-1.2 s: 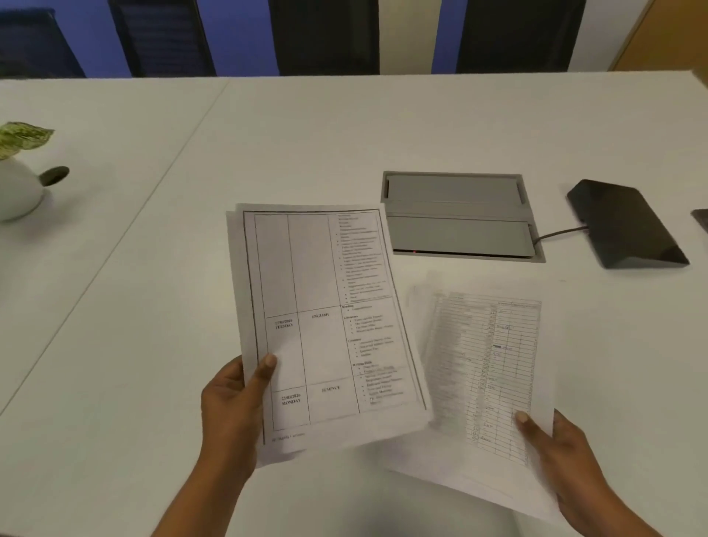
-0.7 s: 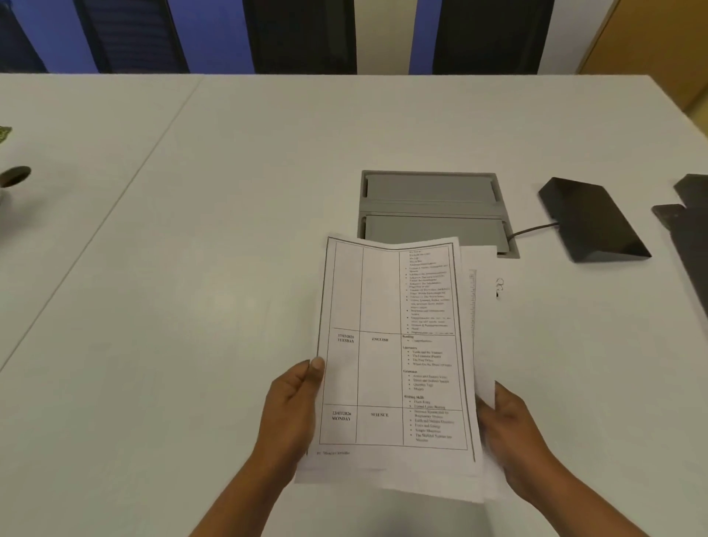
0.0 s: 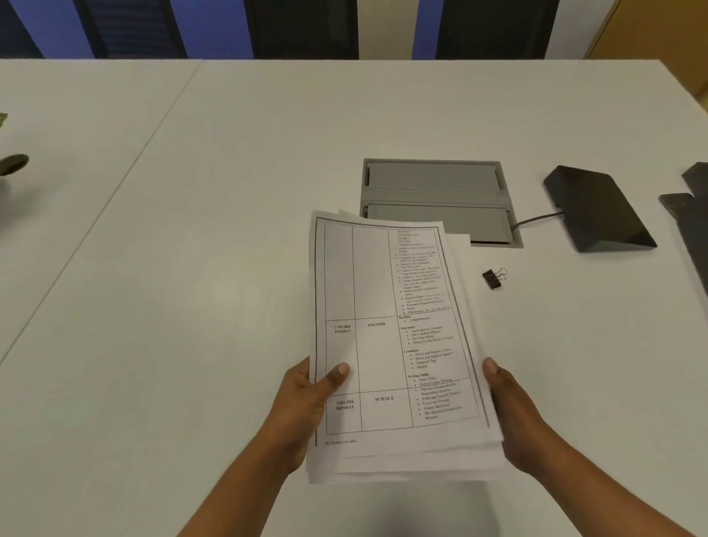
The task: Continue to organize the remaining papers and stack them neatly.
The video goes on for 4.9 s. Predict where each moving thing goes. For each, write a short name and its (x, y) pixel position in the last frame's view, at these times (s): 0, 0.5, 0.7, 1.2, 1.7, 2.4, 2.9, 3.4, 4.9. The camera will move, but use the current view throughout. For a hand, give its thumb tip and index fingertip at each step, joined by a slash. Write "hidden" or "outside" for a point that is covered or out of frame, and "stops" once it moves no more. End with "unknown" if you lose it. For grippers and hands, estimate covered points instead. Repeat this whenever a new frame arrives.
stack of printed papers with timetable page: (400, 345) (341, 366) (327, 377) (297, 371) (309, 363) (382, 335) (405, 220) (409, 259) (405, 280)
sheet with two-column text: hidden (444, 361) (432, 361) (446, 360) (421, 348) (398, 364) (410, 260) (403, 271) (403, 289)
left hand: (346, 364)/(348, 356) (300, 385)/(304, 377) (286, 397)/(291, 389) (261, 392)/(265, 385) (293, 385)/(294, 378) (324, 339)/(355, 354) (375, 268)/(368, 248) (353, 233)/(379, 236) (376, 316)/(373, 298)
right hand: (487, 361)/(441, 352) (455, 378)/(482, 371) (434, 390)/(483, 387) (479, 370)/(477, 372) (472, 368)/(464, 350) (434, 347)/(430, 335) (441, 282)/(448, 261) (433, 268)/(443, 244) (429, 321)/(425, 305)

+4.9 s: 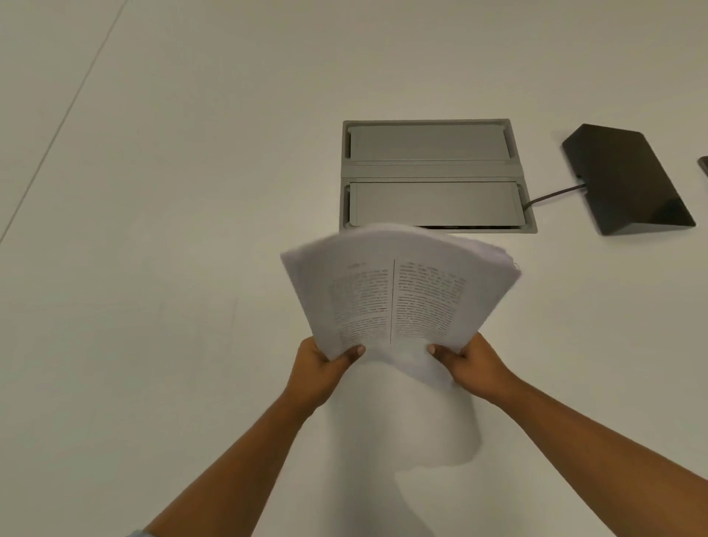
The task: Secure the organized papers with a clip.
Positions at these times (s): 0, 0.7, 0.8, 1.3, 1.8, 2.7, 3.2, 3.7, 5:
stack of printed papers with timetable page: (398, 293) (401, 352) (399, 352) (398, 358) (399, 364) (397, 364) (397, 364) (388, 368) (393, 315)
sheet with two-column text: (396, 304) (401, 352) (399, 352) (398, 358) (399, 364) (397, 364) (397, 364) (388, 368) (393, 315)
black binder clip: (501, 275) (501, 275) (501, 275) (502, 275) (440, 273) (360, 277) (358, 282) (357, 283) (359, 236)
left hand: (363, 343)/(358, 321) (344, 283)/(350, 279) (345, 282)/(351, 279) (343, 292)/(349, 288) (342, 296)/(348, 292) (342, 297)/(349, 291) (340, 298)/(347, 293) (338, 297)/(345, 292) (370, 318)/(348, 284)
right hand: (428, 343)/(424, 323) (443, 397)/(433, 379) (453, 387)/(460, 384) (503, 267)/(515, 267) (446, 262)/(452, 263) (367, 277)/(359, 260) (364, 277)/(354, 264) (395, 280)/(399, 269) (419, 298)/(440, 264)

